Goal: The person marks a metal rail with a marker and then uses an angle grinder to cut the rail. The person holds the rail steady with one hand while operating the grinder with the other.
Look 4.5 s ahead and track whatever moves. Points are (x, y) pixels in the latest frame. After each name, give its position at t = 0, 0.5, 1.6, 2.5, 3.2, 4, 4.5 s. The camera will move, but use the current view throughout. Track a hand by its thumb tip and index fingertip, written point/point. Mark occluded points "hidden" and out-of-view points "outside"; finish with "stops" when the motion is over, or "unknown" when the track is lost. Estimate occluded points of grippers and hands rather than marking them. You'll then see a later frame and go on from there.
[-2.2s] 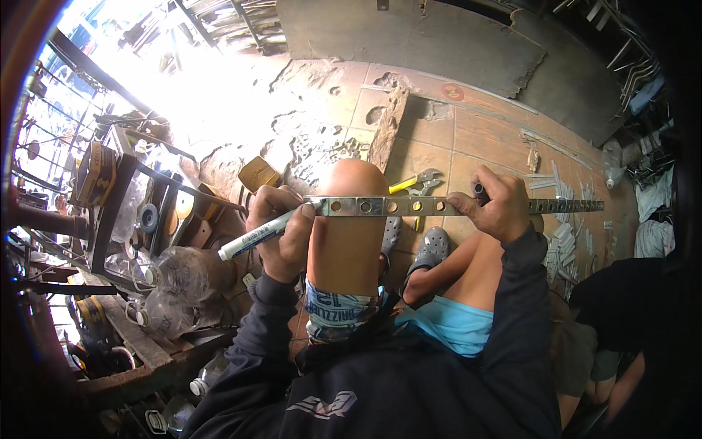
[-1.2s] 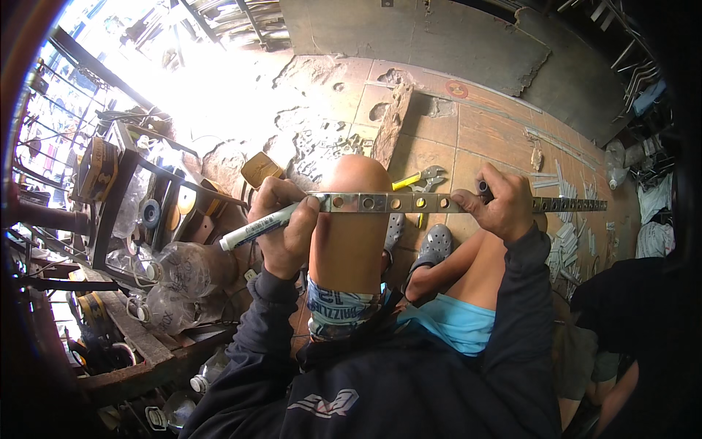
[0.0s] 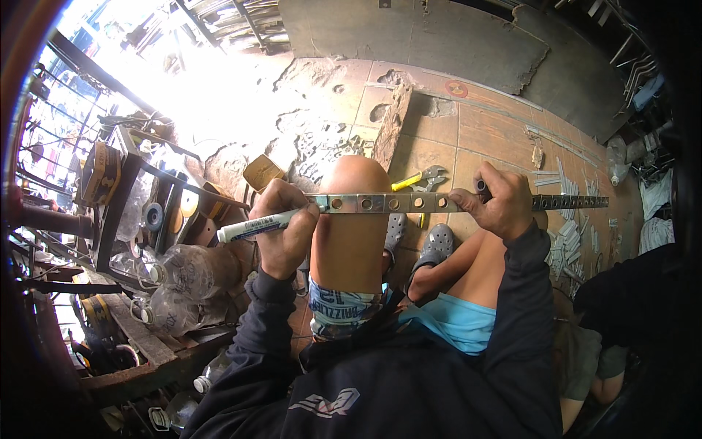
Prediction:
perforated metal rail: (454, 202) (453, 202) (466, 203) (494, 213) (484, 214) (487, 223) (489, 224)
white marker pen: (265, 224) (265, 227) (287, 209) (289, 206) (291, 194) (298, 208) (299, 215)
black marker cap: (483, 189) (482, 189) (479, 187) (517, 194) (515, 204) (528, 224) (531, 226)
left hand: (309, 203)/(301, 206) (302, 214)/(297, 217) (309, 194)/(311, 175) (314, 184)/(317, 176) (316, 174)/(320, 166) (323, 189)/(324, 180) (321, 199)/(324, 187)
right hand: (448, 199)/(481, 189) (448, 198)/(482, 190) (447, 198)/(481, 189) (495, 185)/(514, 196) (500, 191)/(514, 202) (518, 204)/(525, 218) (521, 205)/(525, 217)

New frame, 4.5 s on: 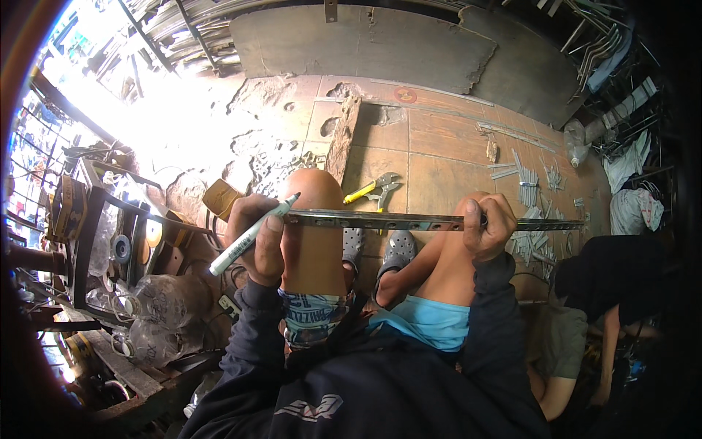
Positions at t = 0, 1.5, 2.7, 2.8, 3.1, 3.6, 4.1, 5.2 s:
perforated metal rail: (437, 223) (427, 214) (412, 213) (411, 213) (412, 213) (413, 213) (423, 211) (416, 209)
white marker pen: (252, 235) (227, 215) (228, 217) (228, 218) (230, 219) (232, 220) (230, 210) (346, 187)
black marker cap: (484, 218) (441, 198) (433, 207) (432, 207) (433, 205) (435, 204) (457, 192) (406, 186)
left hand: (270, 218)/(273, 206) (248, 195)/(249, 187) (247, 195)/(246, 186) (249, 195)/(247, 186) (246, 197)/(249, 187) (249, 194)/(251, 185) (247, 188)/(252, 180) (380, 184)/(374, 180)
right hand: (470, 200)/(476, 211) (430, 188)/(448, 199) (411, 204)/(437, 206) (411, 205)/(438, 207) (412, 201)/(436, 206) (415, 198)/(439, 205) (438, 190)/(450, 188) (396, 196)/(401, 173)

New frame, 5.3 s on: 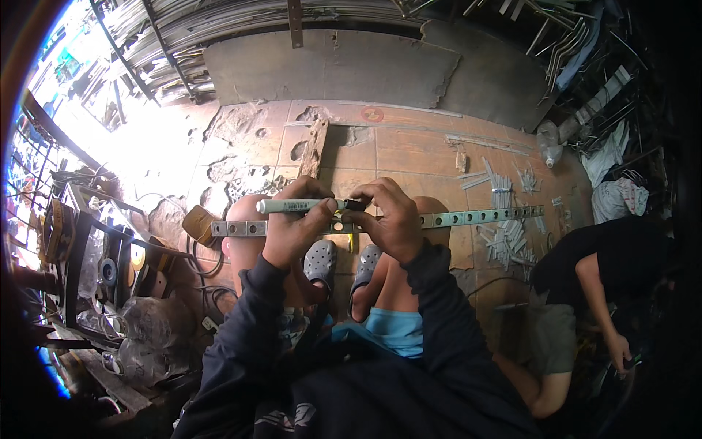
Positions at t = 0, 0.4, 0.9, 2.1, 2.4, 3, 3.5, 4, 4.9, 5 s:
perforated metal rail: (367, 223) (367, 223) (367, 223) (369, 227) (360, 224) (417, 174) (395, 197) (387, 212) (367, 203) (366, 200)
white marker pen: (299, 205) (313, 208) (313, 206) (197, 201) (130, 267) (238, 292) (274, 259) (302, 234) (342, 208) (342, 207)
black marker cap: (355, 204) (362, 202) (363, 205) (264, 153) (130, 225) (244, 266) (290, 257) (316, 244) (359, 221) (360, 221)
left hand: (332, 203)/(326, 201) (327, 204)/(334, 197) (330, 203)/(338, 199) (199, 221)/(218, 185) (150, 279)/(147, 257) (252, 298)/(251, 289) (287, 285)/(282, 283) (308, 261)/(303, 255) (346, 249)/(341, 237) (346, 248)/(342, 236)
right hand: (349, 214)/(352, 191) (359, 210)/(361, 194) (358, 212)/(356, 200) (363, 220)/(375, 194) (355, 243)/(372, 208) (427, 197)/(432, 168) (401, 206)/(400, 198) (393, 219)/(393, 211) (371, 203)/(369, 200) (371, 203)/(369, 199)

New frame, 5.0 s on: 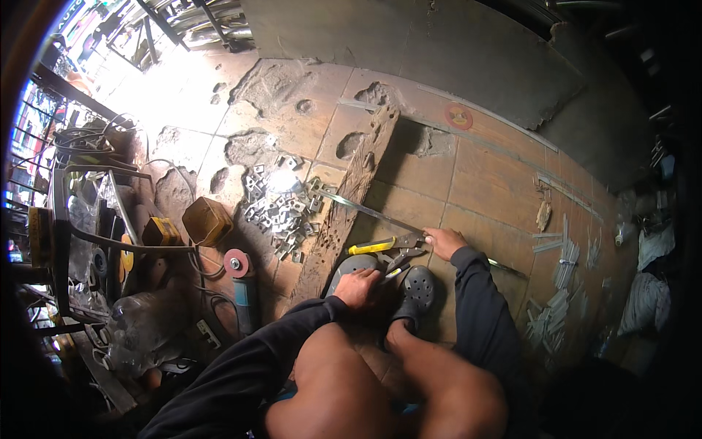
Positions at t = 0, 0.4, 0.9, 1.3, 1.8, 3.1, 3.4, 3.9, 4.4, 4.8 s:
perforated metal rail: (420, 232) (419, 231) (419, 182) (374, 193) (351, 194) (345, 187) (342, 188) (356, 183) (349, 181) (362, 179)
worn wooden plank: (341, 215) (341, 215) (341, 215) (341, 215) (341, 215) (351, 201) (348, 202) (344, 199) (351, 199) (345, 199)
left hand: (378, 294)/(377, 278) (380, 289)/(384, 274) (383, 288)/(384, 272) (384, 292)/(382, 278) (308, 294)/(302, 278) (310, 291)/(307, 275) (308, 297)/(305, 281) (318, 291)/(314, 274) (315, 290)/(310, 274) (320, 285)/(317, 270)
right hand: (425, 240)/(424, 231) (428, 240)/(426, 231) (437, 181)/(431, 178) (357, 213)/(358, 207) (327, 236)/(330, 231) (383, 159)/(383, 164) (379, 146)/(375, 137) (387, 152)/(384, 137) (389, 151)/(382, 144) (393, 156)/(389, 143)

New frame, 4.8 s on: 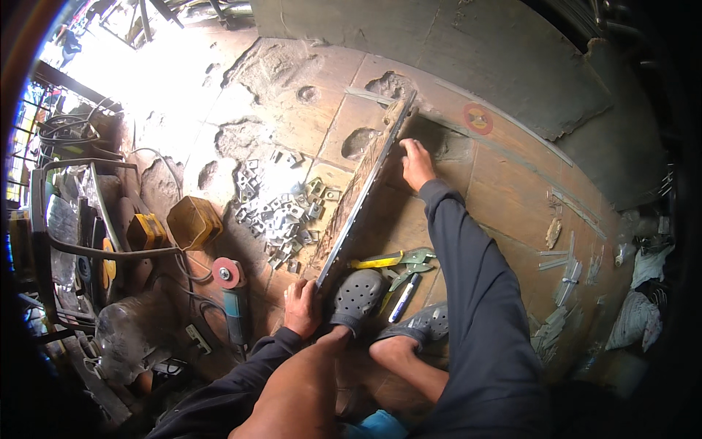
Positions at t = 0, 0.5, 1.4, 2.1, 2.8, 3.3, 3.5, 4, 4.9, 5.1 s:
perforated metal rail: (369, 182) (356, 186) (365, 204) (350, 203) (327, 240) (276, 302) (270, 308) (315, 258) (348, 228) (350, 226)
worn wooden plank: (349, 204) (352, 205) (331, 231) stops
left hand: (318, 297)/(315, 281) (312, 302)/(310, 285) (327, 304)/(305, 276) (314, 260)/(324, 263) (34, 313)/(33, 303) unknown
right hand: (404, 157)/(401, 142) (386, 151)/(388, 136) (361, 226)/(357, 236) (316, 268)/(323, 272) (300, 320)/(306, 323) (260, 371)/(278, 374) (253, 374)/(271, 377) (291, 324)/(297, 320) (330, 256)/(350, 250) (324, 256)/(342, 255)

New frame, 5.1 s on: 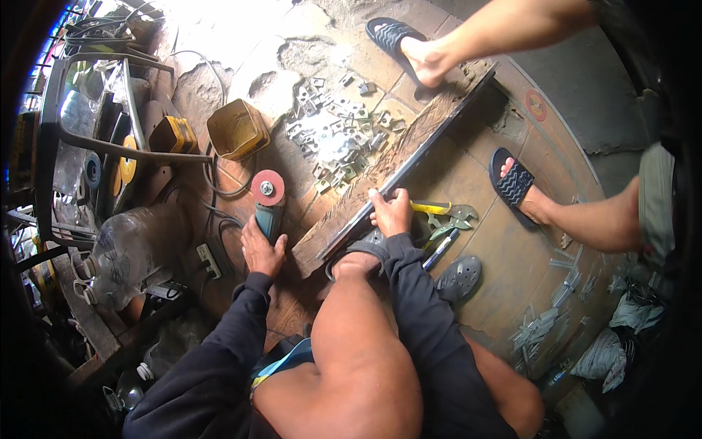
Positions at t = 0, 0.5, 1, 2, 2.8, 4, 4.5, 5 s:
perforated metal rail: (407, 167) (418, 152) (418, 152) (409, 163) (397, 165) (393, 169) (394, 168) (399, 162)
teal angle grinder: (265, 219) (276, 219) (324, 154) (259, 249) (281, 294) (286, 294) (289, 290) (285, 287)
left hand: (281, 238)/(252, 216) (276, 234)/(286, 224) (312, 145)/(324, 148) (268, 276)/(256, 243) (277, 320)/(269, 283) (282, 321)/(274, 284) (283, 318)/(275, 280) (280, 312)/(275, 274)
right hand: (370, 192)/(386, 195) (314, 251)/(321, 228) (321, 241)/(319, 173) (392, 190)/(382, 176) (383, 174)/(376, 170) (386, 173)/(377, 170) (392, 173)/(379, 169) (385, 169)/(376, 167)

